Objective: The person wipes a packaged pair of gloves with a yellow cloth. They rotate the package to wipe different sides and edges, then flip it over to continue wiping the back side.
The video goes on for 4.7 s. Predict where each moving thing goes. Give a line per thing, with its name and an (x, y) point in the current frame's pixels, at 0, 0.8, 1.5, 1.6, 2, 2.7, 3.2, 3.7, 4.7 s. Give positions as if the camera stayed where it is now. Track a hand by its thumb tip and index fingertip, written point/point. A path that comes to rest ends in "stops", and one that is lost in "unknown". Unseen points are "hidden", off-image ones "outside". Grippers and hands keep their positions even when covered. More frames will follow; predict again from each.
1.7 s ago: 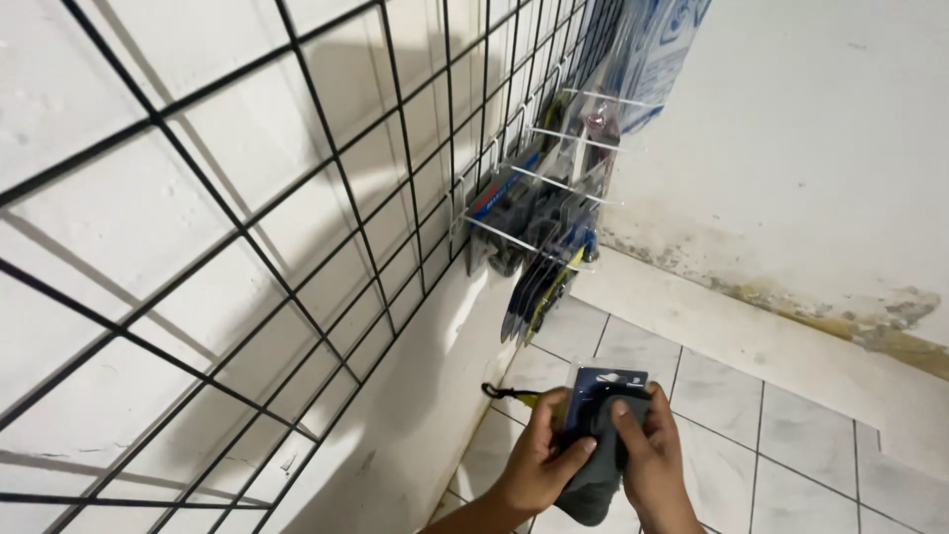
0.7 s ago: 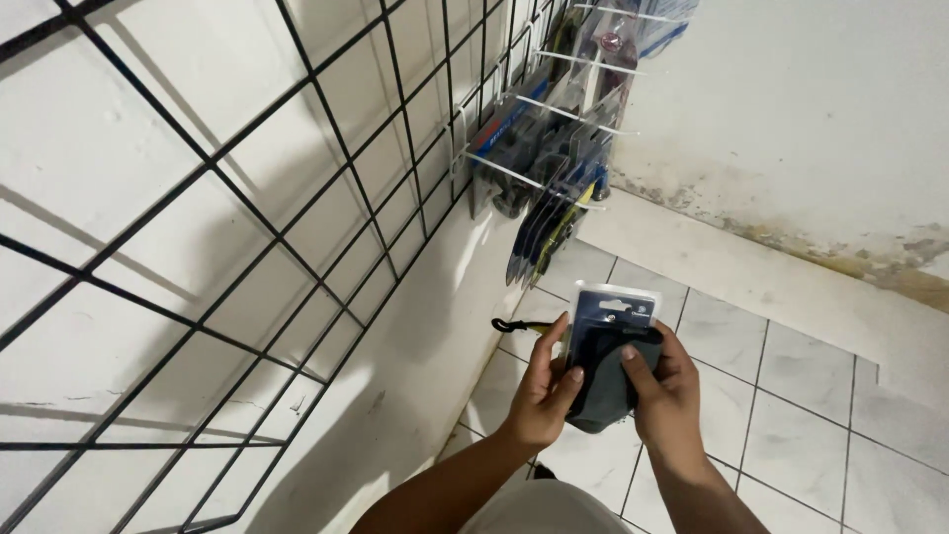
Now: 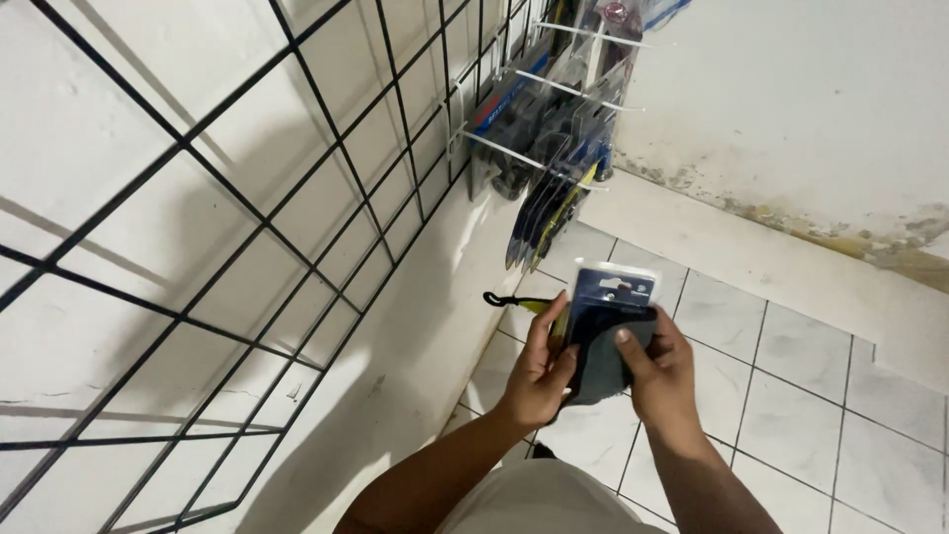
blue blister pack with a light bulb: (608, 319) (601, 317) (610, 318) (610, 318) (597, 318) (585, 307) (610, 317) (600, 316) (602, 311)
yellow and grey cloth: (605, 359) (600, 361) (606, 356) (604, 357) (587, 367) (586, 364) (601, 368) (592, 386) (599, 362)
left hand: (579, 351)/(565, 289) (569, 346)/(555, 290) (578, 352)/(563, 296) (575, 351)/(561, 297) (576, 345)/(554, 286) (570, 331)/(541, 276) (583, 338)/(569, 281) (567, 338)/(550, 281) (588, 359)/(568, 289)
right hand: (610, 329)/(619, 313) (604, 342)/(612, 295) (597, 338)/(648, 306) (596, 340)/(651, 303) (598, 355)/(618, 314) (587, 350)/(625, 316) (606, 337)/(650, 283) (596, 360)/(635, 286) (605, 365)/(669, 278)

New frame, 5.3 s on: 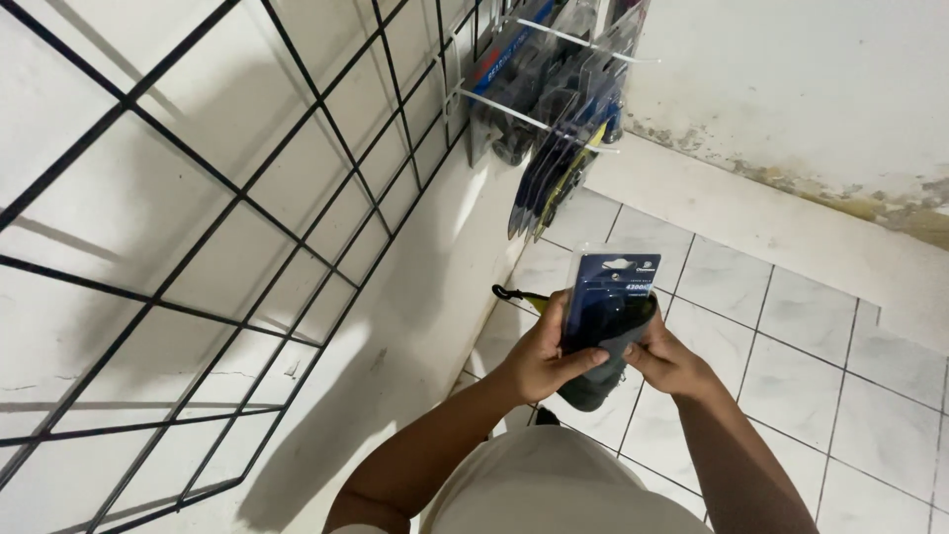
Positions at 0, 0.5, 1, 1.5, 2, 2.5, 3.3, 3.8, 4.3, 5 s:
blue blister pack with a light bulb: (609, 301) (622, 306) (620, 302) (624, 310) (618, 295) (635, 322) (616, 307) (579, 276) (609, 285) (608, 280)
yellow and grey cloth: (602, 353) (613, 359) (610, 355) (607, 376) (609, 359) (616, 382) (599, 379) (575, 342) (593, 358) (642, 325)
left hand: (603, 359)/(595, 294) (599, 363)/(609, 304) (593, 358)/(603, 304) (597, 362)/(609, 310) (596, 343)/(601, 286) (608, 371)/(621, 306) (599, 354)/(606, 308) (570, 328)/(571, 289) (596, 337)/(601, 293) (586, 324)/(592, 279)
right hand: (627, 348)/(639, 290) (611, 381)/(614, 340) (639, 372)/(614, 349) (618, 377)/(630, 321) (631, 347)/(617, 345) (623, 406)/(607, 365) (607, 364)/(609, 354) (632, 320)/(623, 264) (619, 369)/(613, 329) (679, 322)/(687, 312)

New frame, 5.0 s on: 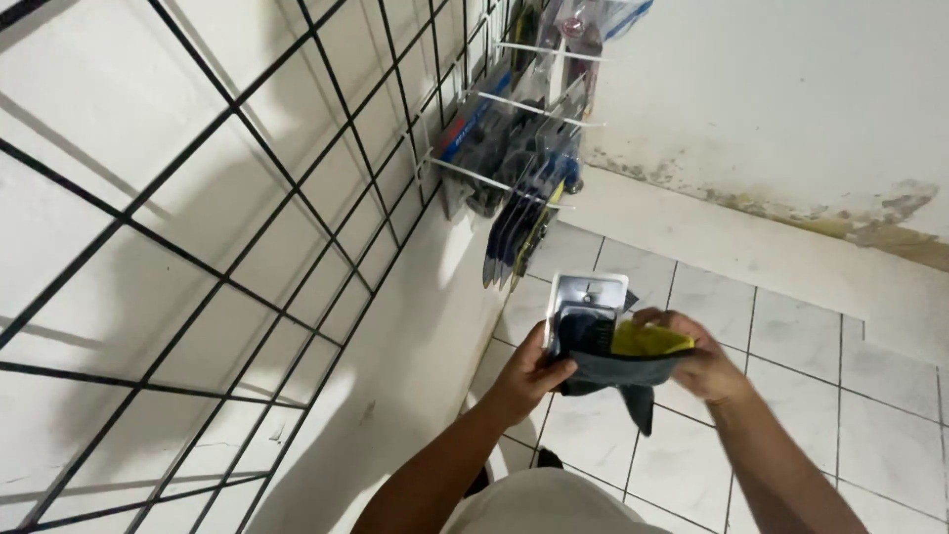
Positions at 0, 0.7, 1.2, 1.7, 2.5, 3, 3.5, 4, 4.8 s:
yellow and grey cloth: (623, 363) (605, 367) (574, 377) (592, 380) (762, 365) (756, 381) (774, 371) (677, 386) (684, 353)
left hand: (568, 367)/(569, 322) (581, 360)/(584, 318) (566, 358)/(566, 314) (582, 381)/(578, 346) (565, 375)/(571, 323) (580, 369)/(580, 323) (564, 367)/(564, 320) (553, 362)/(554, 316) (559, 355)/(558, 304)
right hand: (658, 357)/(665, 346) (619, 407)/(614, 378) (731, 358)/(685, 336) (623, 379)/(578, 378) (693, 433)/(752, 417) (770, 407)/(804, 414) (760, 372)/(772, 363) (717, 404)/(688, 374) (722, 367)/(714, 351)

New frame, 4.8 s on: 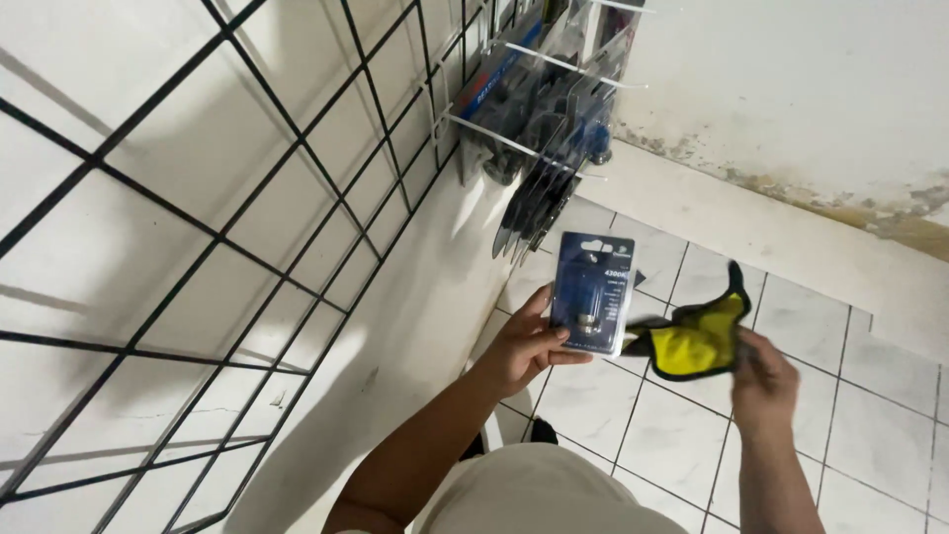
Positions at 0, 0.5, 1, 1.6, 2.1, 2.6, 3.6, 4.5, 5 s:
blue blister pack with a light bulb: (593, 294) (611, 309) (611, 312) (610, 292) (592, 299) (601, 299) (580, 302) (597, 308) (595, 308)
yellow and grey cloth: (694, 335) (789, 323) (617, 297) (668, 356) (738, 364) (637, 355) (681, 362) (619, 375) (615, 371)
left hand: (568, 331)/(569, 278) (563, 310)/(602, 295) (589, 336)/(620, 344) (560, 296)/(612, 284) (540, 303)/(579, 277) (554, 319)/(596, 317) (531, 316)/(569, 297) (561, 337)/(589, 301) (564, 342)/(583, 301)
right hand: (733, 351)/(726, 335) (847, 352)/(827, 319) (586, 329)/(583, 290) (709, 361)/(694, 349) (833, 519)/(819, 505) (615, 413)/(596, 386) (723, 348)/(712, 327) (597, 379)/(630, 339) (602, 360)/(624, 340)

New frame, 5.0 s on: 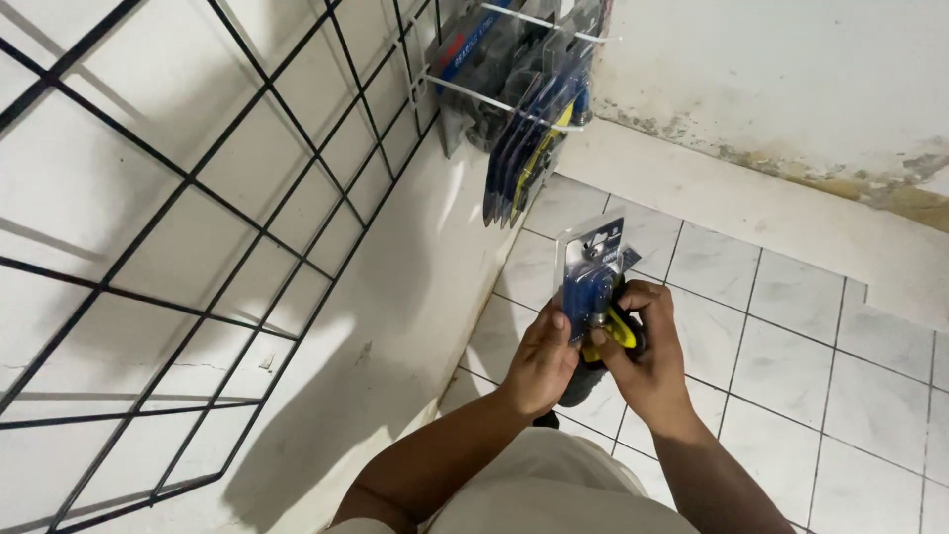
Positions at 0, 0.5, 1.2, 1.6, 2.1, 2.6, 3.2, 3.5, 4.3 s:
blue blister pack with a light bulb: (589, 279) (583, 279) (578, 284) (590, 260) (582, 243) (597, 242) (591, 240) (590, 231) (597, 242)
yellow and grey cloth: (608, 341) (602, 338) (660, 310) (604, 301) (590, 284) (599, 287) (591, 292) stops
left hand: (557, 313)/(576, 273) (559, 317)/(574, 272) (544, 302)/(577, 268) (539, 298)/(577, 283) (540, 283)/(588, 271) (551, 287)/(592, 270) (555, 260)/(569, 269) (549, 272)/(573, 268) (553, 275)/(586, 271)
right hand: (595, 331)/(617, 310) (607, 328)/(611, 310) (744, 296)/(698, 275) (569, 357)/(564, 313) (569, 338)/(555, 298) (582, 324)/(578, 272) (574, 320)/(578, 265) (558, 322)/(558, 269) (564, 319)/(558, 281)

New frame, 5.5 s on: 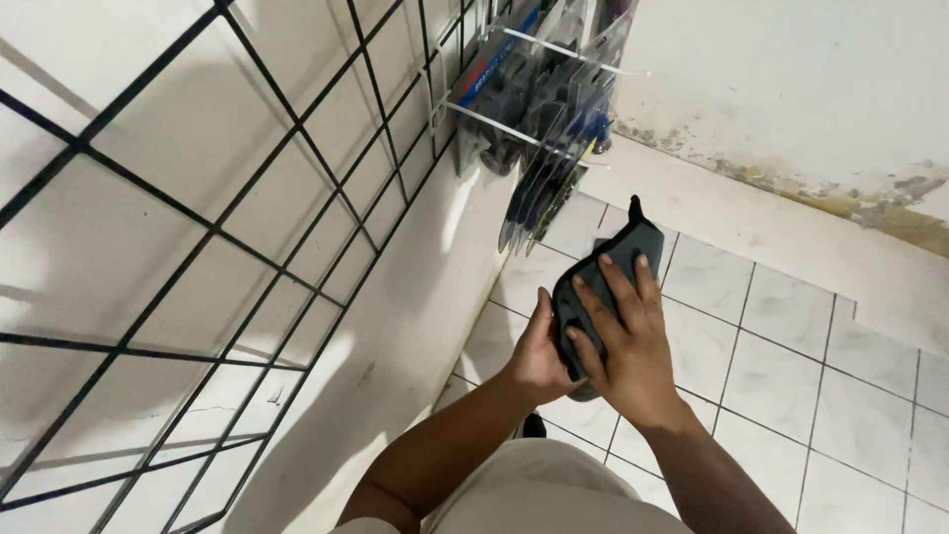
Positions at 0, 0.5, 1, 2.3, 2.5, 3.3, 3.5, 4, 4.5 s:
blue blister pack with a light bulb: (599, 304) (598, 293) (612, 270) (599, 285) (599, 283) (599, 286) (614, 284) stops
yellow and grey cloth: (607, 295) (611, 322) (610, 312) (706, 330) (613, 326) (622, 329) (628, 319) (625, 317) (619, 326)
left hand: (540, 281)/(591, 289) (585, 331)/(615, 307) (576, 317)/(606, 288) (552, 296)/(593, 272) (558, 296)/(591, 271) (573, 332)/(599, 301) (578, 329)/(605, 301) stops
right hand: (570, 327)/(573, 282) (601, 308)/(616, 241) (586, 308)/(655, 246) (736, 318)/(729, 289) (604, 361)/(657, 302) (610, 325)/(642, 296) (612, 319)/(646, 290) (615, 310)/(653, 275) (616, 320)/(645, 275)

